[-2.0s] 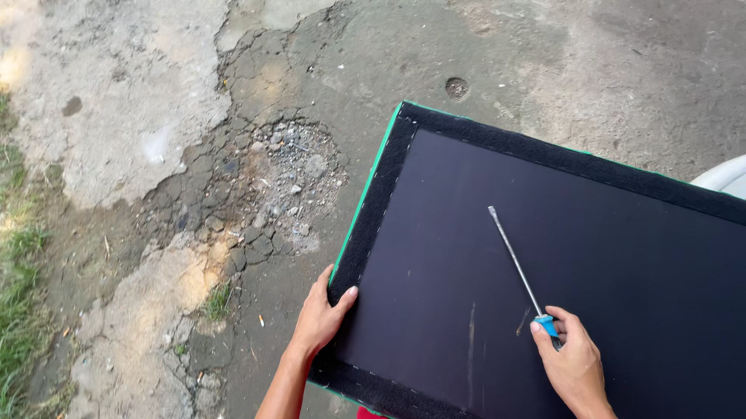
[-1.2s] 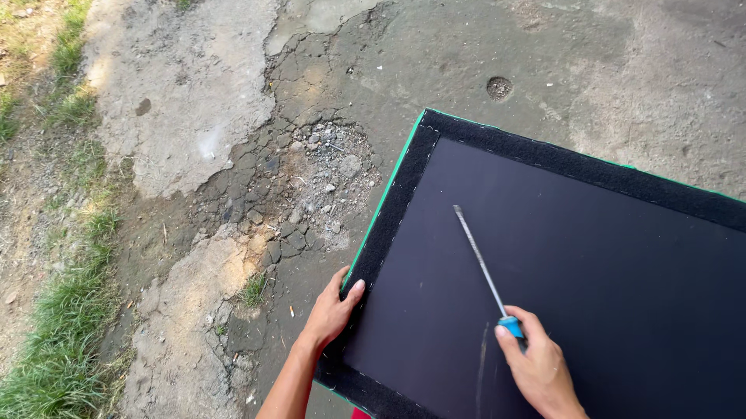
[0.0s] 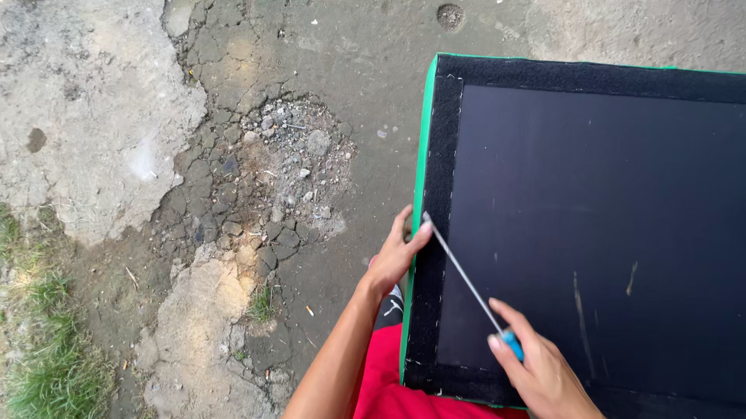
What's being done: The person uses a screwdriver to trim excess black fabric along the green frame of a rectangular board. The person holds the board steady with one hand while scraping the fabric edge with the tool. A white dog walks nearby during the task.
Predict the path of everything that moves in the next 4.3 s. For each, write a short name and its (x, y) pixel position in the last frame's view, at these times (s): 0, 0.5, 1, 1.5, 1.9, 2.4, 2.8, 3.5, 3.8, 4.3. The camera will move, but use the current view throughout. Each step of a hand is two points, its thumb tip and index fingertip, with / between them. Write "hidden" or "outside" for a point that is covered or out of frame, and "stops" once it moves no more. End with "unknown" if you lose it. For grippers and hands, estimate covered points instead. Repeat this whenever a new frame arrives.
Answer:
blue-handled flathead screwdriver: (479, 298) (482, 354) (473, 346) (463, 332) (473, 331) (473, 328) (468, 338) (473, 343) (472, 340) (473, 336)
black board with green edging: (589, 239) (574, 230) (581, 236) (584, 235) (581, 228) (584, 232) (585, 239) (584, 237) (583, 236) (577, 235)
left hand: (430, 227)/(410, 207) (439, 285)/(408, 253) (434, 280)/(407, 254) (426, 274)/(415, 253) (434, 273)/(416, 249) (430, 273)/(417, 251) (433, 282)/(408, 255) (440, 288)/(413, 255) (438, 283)/(413, 250) (437, 284)/(413, 247)
right hand: (498, 343)/(502, 312) (501, 394)/(499, 358) (502, 399)/(492, 351) (489, 389)/(481, 336) (499, 383)/(489, 330) (498, 367)/(485, 327) (498, 378)/(488, 339) (502, 384)/(492, 345) (503, 384)/(491, 341) (511, 387)/(493, 339)

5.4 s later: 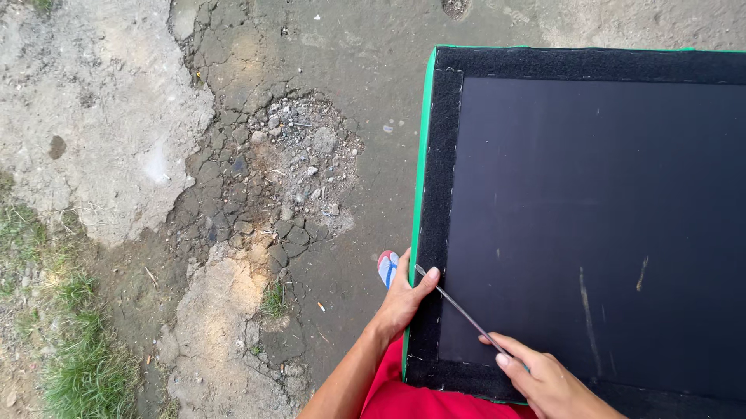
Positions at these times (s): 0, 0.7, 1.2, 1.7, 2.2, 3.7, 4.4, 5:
blue-handled flathead screwdriver: (478, 327) (491, 348) (540, 304) (505, 305) (493, 309) (485, 290) (509, 290) (485, 283)
black board with green edging: (592, 229) (587, 225) (587, 226) (587, 221) (584, 216) (582, 210) (599, 226) (596, 221)
left hand: (437, 269)/(418, 244) (390, 254)/(413, 245) (432, 261)/(403, 230) (454, 254)/(407, 210) (458, 246)/(406, 206) (448, 243)/(414, 211) (457, 256)/(409, 213) (459, 249)/(408, 213)
right hand: (496, 349)/(482, 332) (505, 348)/(500, 377) (554, 348)/(547, 315) (519, 335)/(512, 298) (516, 344)/(504, 304) (508, 328)/(494, 285) (526, 313)/(510, 274) (521, 329)/(495, 279)

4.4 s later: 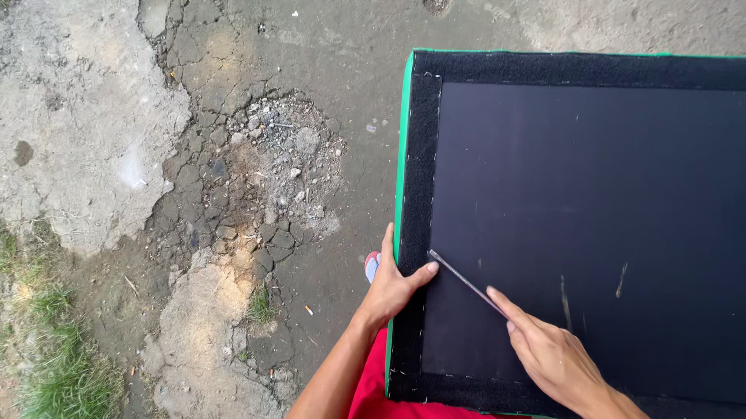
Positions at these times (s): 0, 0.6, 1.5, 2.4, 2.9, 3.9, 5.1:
blue-handled flathead screwdriver: (490, 301) (467, 293) (470, 295) (485, 312) (493, 330) (493, 327) (456, 319)
left hand: (438, 267)/(390, 222) (439, 260)/(388, 222) (440, 262)/(390, 221) (435, 259)/(390, 222) (437, 262)/(390, 223) (433, 271)/(391, 225) (417, 247)/(397, 218)
right hand: (506, 325)/(491, 286) (502, 339)/(476, 288) (492, 324)/(474, 288) (485, 316)/(470, 290) (499, 319)/(467, 301) (481, 301)/(469, 319) (454, 320)/(446, 286)

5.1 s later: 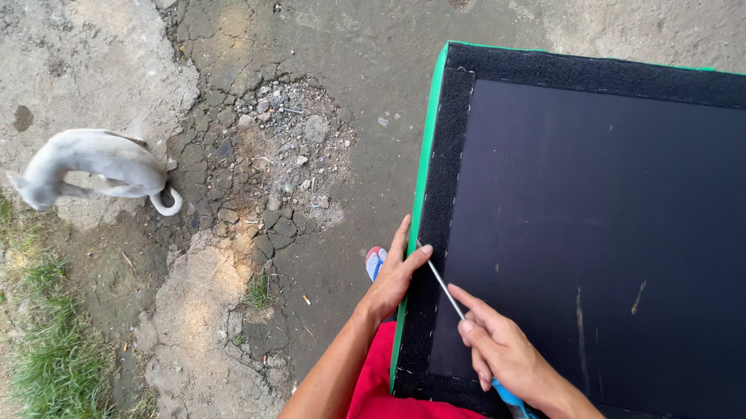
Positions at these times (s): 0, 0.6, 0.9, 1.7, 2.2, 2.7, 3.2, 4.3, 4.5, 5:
blue-handled flathead screwdriver: (465, 321) (471, 330) (479, 332) (483, 327) (473, 324) (477, 321) (482, 324) (481, 311) (484, 309) (481, 302)
black board with green edging: (592, 243) (592, 244) (591, 242) (590, 232) (599, 238) (600, 242) (599, 247) (612, 249) (607, 249) (602, 248)
right hand: (463, 322)/(456, 287) (464, 315)/(454, 288) (520, 352)/(487, 334) (515, 390)/(517, 352) (507, 394)/(505, 350) (513, 395)/(507, 345) (511, 385)/(507, 349) (513, 361)/(506, 329) (518, 353)/(507, 330) (507, 346)/(515, 325)

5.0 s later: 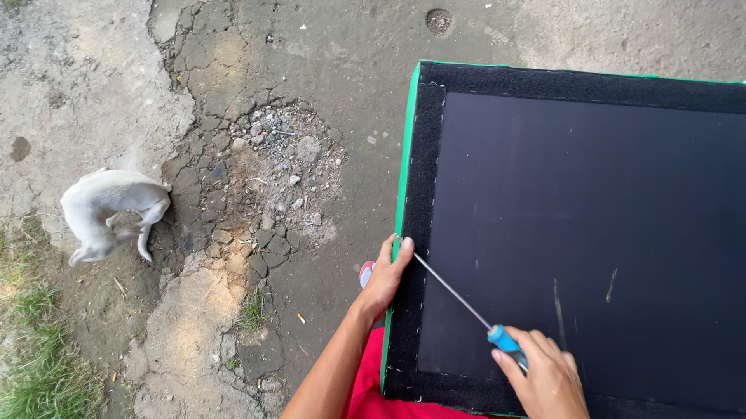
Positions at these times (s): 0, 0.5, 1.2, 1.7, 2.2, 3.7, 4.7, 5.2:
blue-handled flathead screwdriver: (466, 305) (507, 310) (486, 293) (484, 297) (482, 299) (480, 294) (501, 288) (489, 296)
left hand: (409, 240)/(397, 232) (408, 217)/(384, 197) (442, 218)/(390, 185) (445, 218)/(388, 182) (444, 216)/(387, 183) (443, 214)/(394, 185) (448, 208)/(395, 181) (433, 238)/(387, 201)
right hand: (492, 346)/(499, 327) (539, 355)/(539, 344) (511, 346)/(514, 309) (512, 356)/(512, 316) (509, 357)/(508, 319) (503, 350)/(497, 307) (527, 320)/(509, 292) (515, 326)/(501, 305)

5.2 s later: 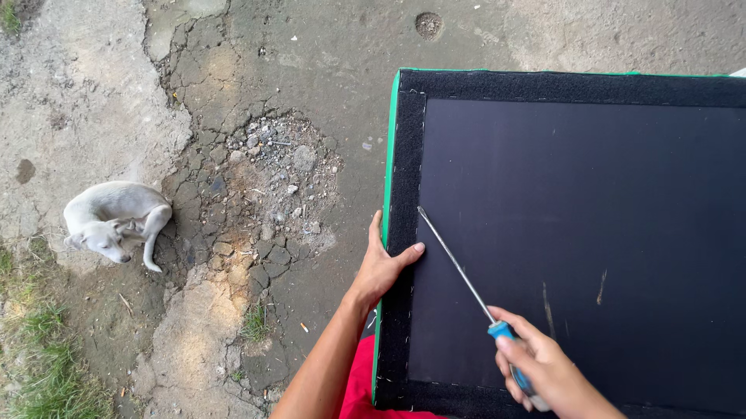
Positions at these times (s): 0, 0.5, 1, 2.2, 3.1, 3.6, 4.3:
blue-handled flathead screwdriver: (480, 303) (476, 315) (471, 322) (470, 323) (487, 301) (484, 309) (479, 310)
right hand: (506, 333)/(493, 311) (505, 364)/(502, 330) (498, 379)/(493, 341) (499, 380)/(489, 340) (519, 363)/(506, 316) (511, 351)/(500, 308) (505, 363)/(496, 321)

